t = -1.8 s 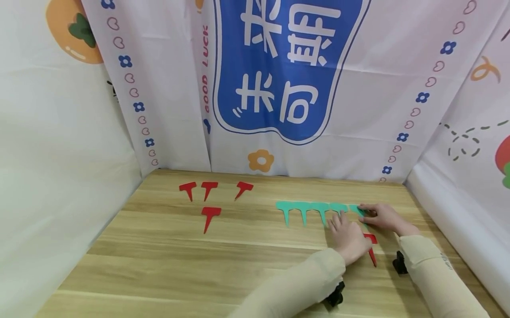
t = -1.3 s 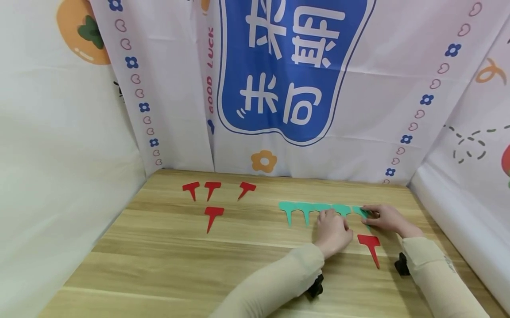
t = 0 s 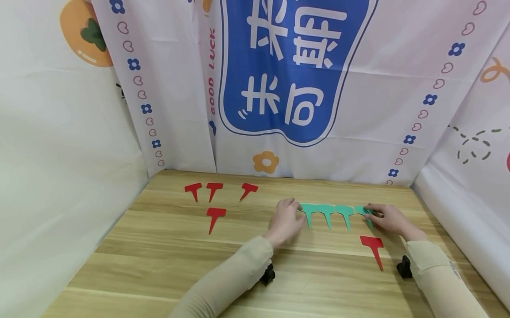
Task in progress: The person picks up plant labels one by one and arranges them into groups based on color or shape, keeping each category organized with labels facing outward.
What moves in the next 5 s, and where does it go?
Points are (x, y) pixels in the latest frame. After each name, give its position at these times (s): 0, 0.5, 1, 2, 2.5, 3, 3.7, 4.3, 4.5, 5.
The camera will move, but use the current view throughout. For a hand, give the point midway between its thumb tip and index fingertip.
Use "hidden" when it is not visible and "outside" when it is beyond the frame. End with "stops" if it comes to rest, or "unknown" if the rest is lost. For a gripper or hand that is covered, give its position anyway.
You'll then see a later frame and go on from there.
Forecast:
left hand: (297, 213) (287, 210) (274, 208) (247, 205) (230, 204) (212, 205) (197, 209) (201, 216) (201, 218) (204, 221)
right hand: (356, 212) (360, 210) (360, 217) (358, 233) (359, 239) stops

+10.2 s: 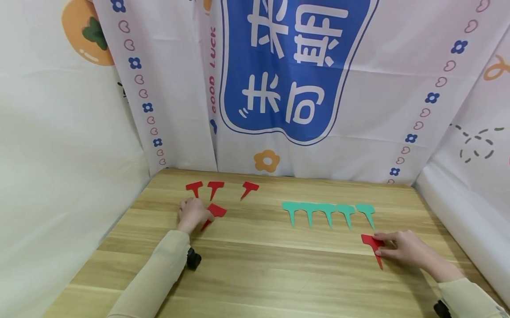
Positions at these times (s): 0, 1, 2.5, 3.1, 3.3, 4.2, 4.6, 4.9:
red T-shaped plant label: (215, 213) (217, 212) (253, 218) (273, 222) (282, 223) (320, 235) (334, 238) (339, 238)
left hand: (202, 218) (206, 217) (243, 223) (263, 226) (272, 228) (310, 241) (321, 244) (324, 243)

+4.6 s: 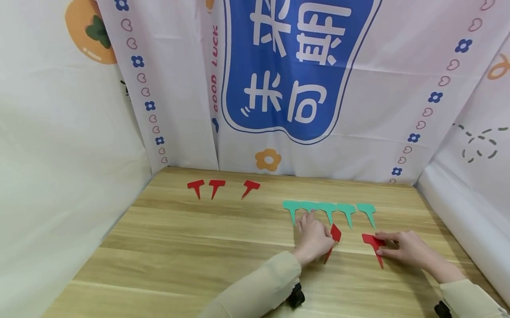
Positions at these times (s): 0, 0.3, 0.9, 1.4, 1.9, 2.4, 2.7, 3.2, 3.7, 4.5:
red T-shaped plant label: (335, 237) (340, 237) (345, 239) (351, 240) stops
left hand: (322, 243) (325, 242) (332, 243) (339, 244) (342, 245) (344, 246) (344, 247) (329, 236) (309, 220) (283, 206)

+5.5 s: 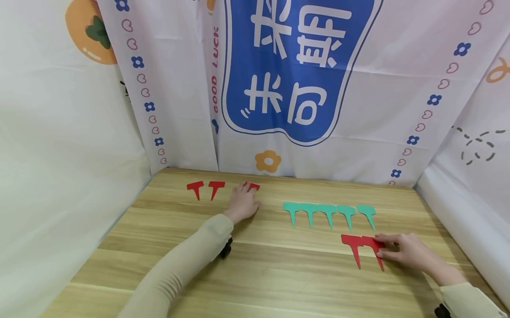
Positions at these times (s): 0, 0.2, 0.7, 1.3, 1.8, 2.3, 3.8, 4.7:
left hand: (252, 195) (247, 194) (241, 192) (240, 191) (241, 193) stops

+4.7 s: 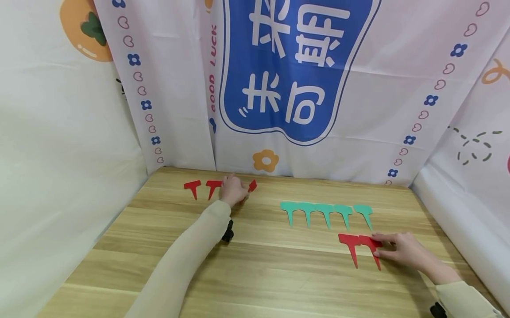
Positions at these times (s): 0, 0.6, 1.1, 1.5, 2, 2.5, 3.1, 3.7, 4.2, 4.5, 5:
red T-shaped plant label: (251, 188) (255, 192) (262, 199) (273, 206) (288, 213) (304, 221) (320, 232) (327, 237) stops
left hand: (239, 195) (245, 198) (254, 205) (264, 212) (279, 220) (295, 229) (311, 239) (315, 243) stops

